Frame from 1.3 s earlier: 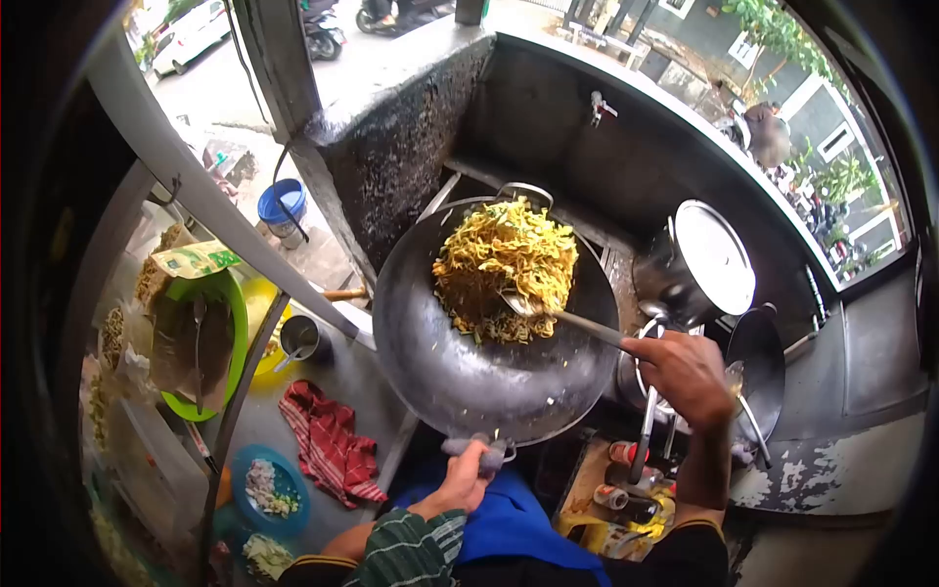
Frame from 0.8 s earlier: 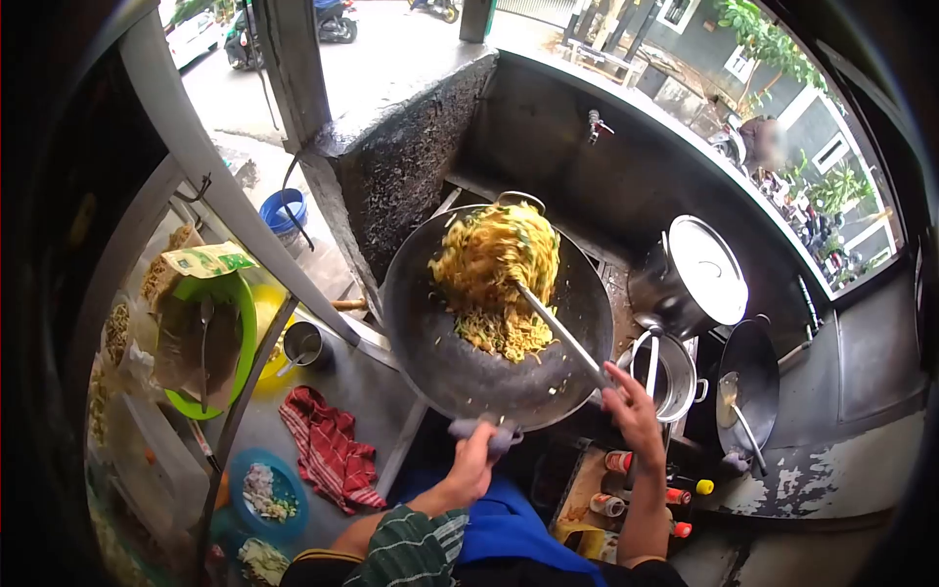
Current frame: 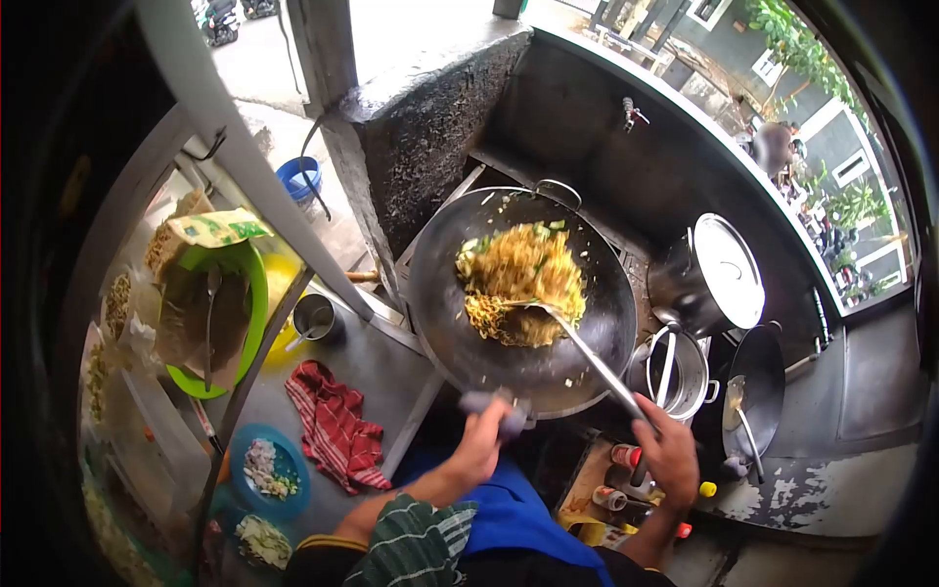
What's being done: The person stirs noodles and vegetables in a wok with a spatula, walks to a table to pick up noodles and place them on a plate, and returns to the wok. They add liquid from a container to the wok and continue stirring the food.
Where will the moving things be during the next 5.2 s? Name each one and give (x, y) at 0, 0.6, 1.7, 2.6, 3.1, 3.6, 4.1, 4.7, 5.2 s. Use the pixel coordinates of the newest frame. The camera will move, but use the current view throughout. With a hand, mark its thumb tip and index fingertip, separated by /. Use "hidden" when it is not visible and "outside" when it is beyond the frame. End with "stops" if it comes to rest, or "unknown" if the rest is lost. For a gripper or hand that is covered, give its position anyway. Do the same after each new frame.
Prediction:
large dark wok with noodles: (522, 301) (528, 284) (529, 277) (538, 267) (520, 237) stops
long metal spatula: (584, 352) (557, 320) (564, 328) (596, 323) (578, 299) (578, 272) (592, 231) (565, 276) (590, 293)
grey pot-holder cloth: (494, 409) (505, 387) (502, 385) (498, 367) (488, 339) stops
left hand: (506, 409)/(511, 403) (513, 384)/(513, 382) (514, 387)/(515, 384) (507, 362)/(509, 367) (509, 348)/(502, 349) (497, 407)/(479, 414) (493, 415)/(485, 404) stops
right hand: (640, 423)/(642, 395) (581, 384)/(589, 362) (593, 396)/(597, 373) (596, 426)/(605, 401) (600, 377)/(591, 362) (618, 292)/(611, 276) (634, 257)/(621, 249) (586, 321)/(589, 297) (582, 360)/(575, 338)

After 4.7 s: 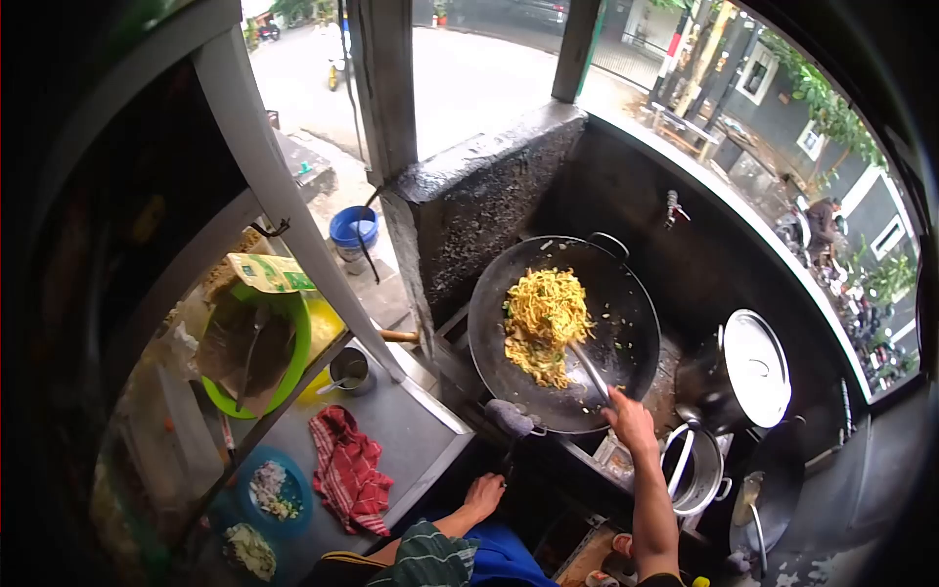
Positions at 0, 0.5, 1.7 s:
long metal spatula: (590, 370) (608, 392) hidden
left hand: (506, 490)/(501, 482) (506, 489)/(502, 477) (345, 522)/(342, 494)
right hand: (604, 414)/(611, 392) (589, 453)/(586, 432) (346, 511)/(322, 489)

